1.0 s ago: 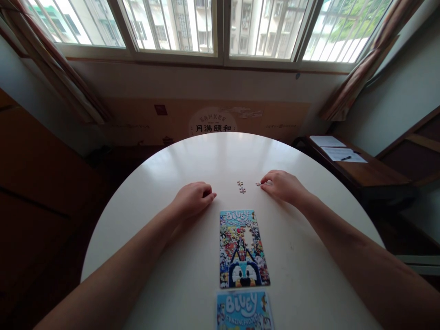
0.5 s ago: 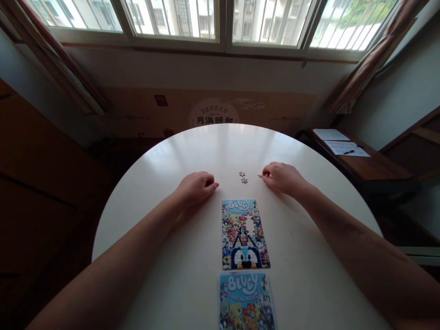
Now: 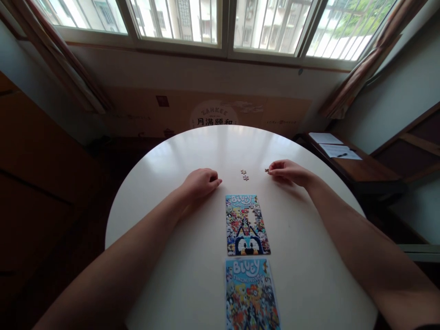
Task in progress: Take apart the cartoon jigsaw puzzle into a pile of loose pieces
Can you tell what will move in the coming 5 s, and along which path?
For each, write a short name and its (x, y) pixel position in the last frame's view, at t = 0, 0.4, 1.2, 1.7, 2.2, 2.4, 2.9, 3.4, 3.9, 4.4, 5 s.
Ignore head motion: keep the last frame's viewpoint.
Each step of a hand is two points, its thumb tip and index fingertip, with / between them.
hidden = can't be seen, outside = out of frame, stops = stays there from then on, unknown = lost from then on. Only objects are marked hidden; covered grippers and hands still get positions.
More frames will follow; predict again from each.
small jigsaw piece: (267, 171) (269, 166) (252, 216) (252, 216) (250, 216) (252, 216) hidden hidden hidden hidden hidden
left hand: (221, 181)/(215, 186) (221, 182)/(215, 186) (236, 216)/(229, 216) (236, 216)/(234, 216) (237, 217)/(247, 219) (238, 217)/(250, 218) (238, 217)/(252, 220) (239, 214)/(251, 221) (237, 214)/(251, 220) (233, 213)/(250, 222) (232, 213)/(250, 221)
right hand: (268, 174)/(271, 174) (270, 169)/(273, 169) (257, 217)/(256, 218) (256, 215)/(253, 218) (256, 216)/(253, 220) (256, 214)/(254, 217) (255, 213)/(260, 215) (258, 201)/(263, 202) (256, 208)/(261, 208) (256, 213)/(261, 211) (256, 185)/(250, 175)

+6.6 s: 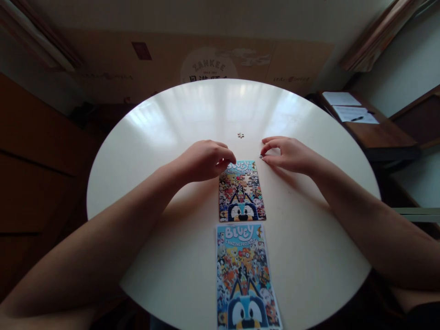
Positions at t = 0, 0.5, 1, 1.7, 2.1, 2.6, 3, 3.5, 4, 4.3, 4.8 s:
small jigsaw piece: (262, 157) (262, 159) (265, 158) (244, 166) (243, 168) (243, 169) (243, 163) (244, 161) (244, 167) (243, 165) (240, 158)
left hand: (226, 163)/(235, 167) (227, 163)/(235, 166) (226, 163)/(235, 167) (236, 171)/(240, 172) (238, 172)/(239, 175) (237, 172)/(239, 176) (240, 170)/(239, 174) (243, 159)/(242, 165) (245, 170)/(242, 177) (248, 171)/(243, 179) (247, 164)/(242, 175)
right hand: (265, 158)/(262, 158) (265, 162)/(260, 158) (267, 161)/(265, 159) (246, 171)/(248, 168) (245, 174)/(248, 172) (246, 176)/(248, 172) (246, 173)/(251, 167) (243, 174)/(249, 166) (250, 179)/(248, 181) (250, 183)/(248, 186) (254, 179)/(252, 179)

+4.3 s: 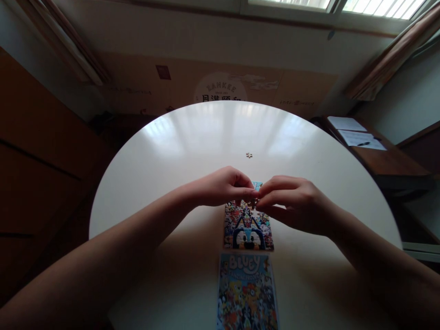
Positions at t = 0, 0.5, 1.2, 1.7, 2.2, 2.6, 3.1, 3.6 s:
small jigsaw piece: (257, 195) (254, 186) hidden hidden hidden hidden hidden hidden
left hand: (260, 197)/(253, 205) (259, 191)/(252, 200) (249, 209)/(233, 209) (242, 209)/(231, 209) (242, 210)/(233, 210) (242, 210)/(233, 211) (242, 212)/(235, 210) (238, 208)/(256, 215)
right hand: (262, 211)/(259, 214) (265, 207)/(264, 208) (271, 221)/(269, 223) (267, 220)/(266, 224) (263, 216)/(258, 219) (263, 217)/(258, 220) (270, 189)/(266, 191) (268, 169)/(265, 170)

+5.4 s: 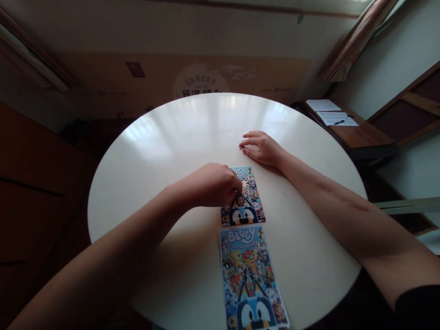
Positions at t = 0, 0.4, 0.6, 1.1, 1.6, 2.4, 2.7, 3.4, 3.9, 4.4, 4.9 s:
small jigsaw piece: (241, 148) (250, 156) (252, 156) (258, 161) (262, 170) (242, 178) (241, 178) hidden hidden hidden hidden
right hand: (244, 150)/(239, 146) (254, 159)/(248, 158) (257, 160)/(251, 157) (261, 164)/(257, 163) (265, 174)/(264, 173) (245, 182)/(244, 181) (245, 182)/(243, 182) (243, 183)/(247, 181) (248, 143)/(256, 146) (250, 141)/(256, 145) (251, 136)/(253, 141)

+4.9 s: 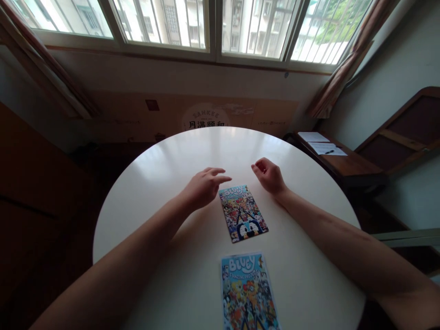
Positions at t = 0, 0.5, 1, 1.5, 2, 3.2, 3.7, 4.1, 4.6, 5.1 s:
cartoon jigsaw puzzle: (242, 212) (240, 213) (257, 183) (278, 165) (282, 158) (288, 149) stops
Bluey reference picture sheet: (248, 298) (248, 298) (248, 298) (248, 298) (248, 298) (250, 292) (295, 229) (308, 215) (313, 197) (310, 185)
left hand: (217, 182)/(231, 181) (201, 173)/(213, 172) (210, 171)/(218, 168) (216, 179)/(224, 173) (217, 181)/(225, 175) (217, 183)/(223, 180) stops
right hand: (252, 166)/(254, 170) (220, 228)/(223, 202) (248, 194)/(245, 177) (274, 167)/(274, 158) (277, 165)/(280, 157) (231, 321)/(227, 304) (301, 218)/(291, 213) (297, 235)/(287, 214) (321, 199)/(309, 189) (322, 201)/(303, 192)

